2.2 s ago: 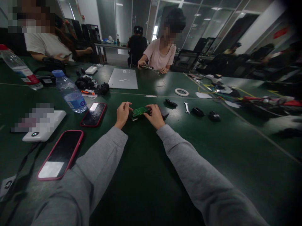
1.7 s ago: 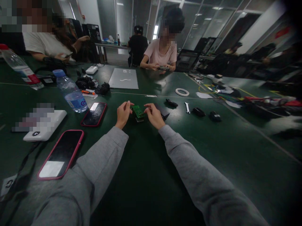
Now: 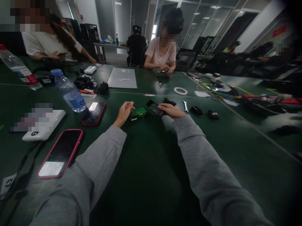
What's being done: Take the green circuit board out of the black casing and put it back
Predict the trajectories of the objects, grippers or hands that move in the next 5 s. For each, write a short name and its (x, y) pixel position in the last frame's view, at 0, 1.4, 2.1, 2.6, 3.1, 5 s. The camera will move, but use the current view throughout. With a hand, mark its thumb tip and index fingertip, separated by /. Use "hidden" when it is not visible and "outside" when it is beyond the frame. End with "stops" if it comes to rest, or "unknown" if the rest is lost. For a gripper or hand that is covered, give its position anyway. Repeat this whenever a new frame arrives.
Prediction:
black plastic casing: (155, 109) (234, 128) (166, 124) hidden hidden (239, 131)
left hand: (133, 102)/(133, 105) (130, 101)/(133, 104) stops
right hand: (157, 108)/(156, 108) (236, 127)/(248, 122) (170, 129)/(173, 120) unknown

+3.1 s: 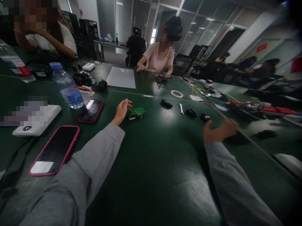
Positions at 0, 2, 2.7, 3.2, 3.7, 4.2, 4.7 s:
green circuit board: (137, 112) hidden hidden hidden (175, 103) (133, 107) (133, 109)
black plastic casing: hidden (230, 131) (230, 131) (204, 119) (172, 103) (132, 104) (131, 105)
left hand: (127, 98)/(131, 103) (127, 99)/(132, 104) (128, 100)/(132, 105) (127, 100)/(132, 104) (131, 100)/(133, 102) (135, 103)/(132, 102) (133, 99)/(133, 100)

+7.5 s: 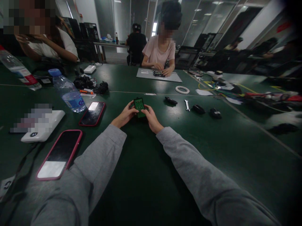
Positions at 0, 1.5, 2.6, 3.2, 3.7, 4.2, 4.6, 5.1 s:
black plastic casing: (139, 104) (138, 104) (137, 104) (138, 105) (145, 109) (143, 109) stops
left hand: (139, 112)/(137, 101) (138, 112)/(136, 100) (137, 111)/(138, 101) (137, 108)/(139, 104) (136, 104)/(138, 104) (137, 103)/(143, 105) (139, 106)/(141, 105) (138, 106)/(139, 105)

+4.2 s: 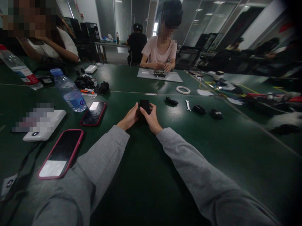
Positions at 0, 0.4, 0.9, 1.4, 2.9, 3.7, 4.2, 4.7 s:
black plastic casing: (144, 109) (144, 110) (143, 110) (143, 110) (147, 115) (205, 106) (224, 119) (257, 142)
left hand: (138, 103)/(144, 105) (140, 106)/(142, 105) (140, 106)/(141, 105) (140, 103)/(143, 104) (121, 100)/(129, 101) (121, 100)/(129, 100) (122, 100)/(130, 100) (124, 100)/(130, 101)
right hand: (141, 109)/(148, 104) (146, 106)/(149, 103) (144, 107)/(149, 104) (144, 107)/(146, 106) (153, 111)/(150, 110) (203, 113)/(212, 104) unknown

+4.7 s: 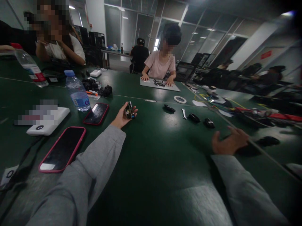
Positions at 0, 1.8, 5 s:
left hand: (127, 103)/(132, 104) (131, 104)/(134, 103) (134, 106)/(136, 104)

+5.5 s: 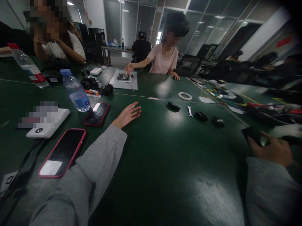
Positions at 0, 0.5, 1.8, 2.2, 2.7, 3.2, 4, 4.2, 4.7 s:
green circuit board: (261, 138) (162, 112) (138, 112) stops
black plastic casing: (255, 138) (161, 113) (137, 109) (139, 108) stops
left hand: (135, 105)/(137, 103) (143, 110)/(144, 107) (136, 105)/(138, 105) stops
right hand: (251, 135)/(269, 130) (159, 116)/(163, 108) (142, 116)/(144, 113) (144, 115)/(146, 113) (145, 115)/(149, 113) (145, 115)/(149, 113) (144, 115)/(148, 113) stops

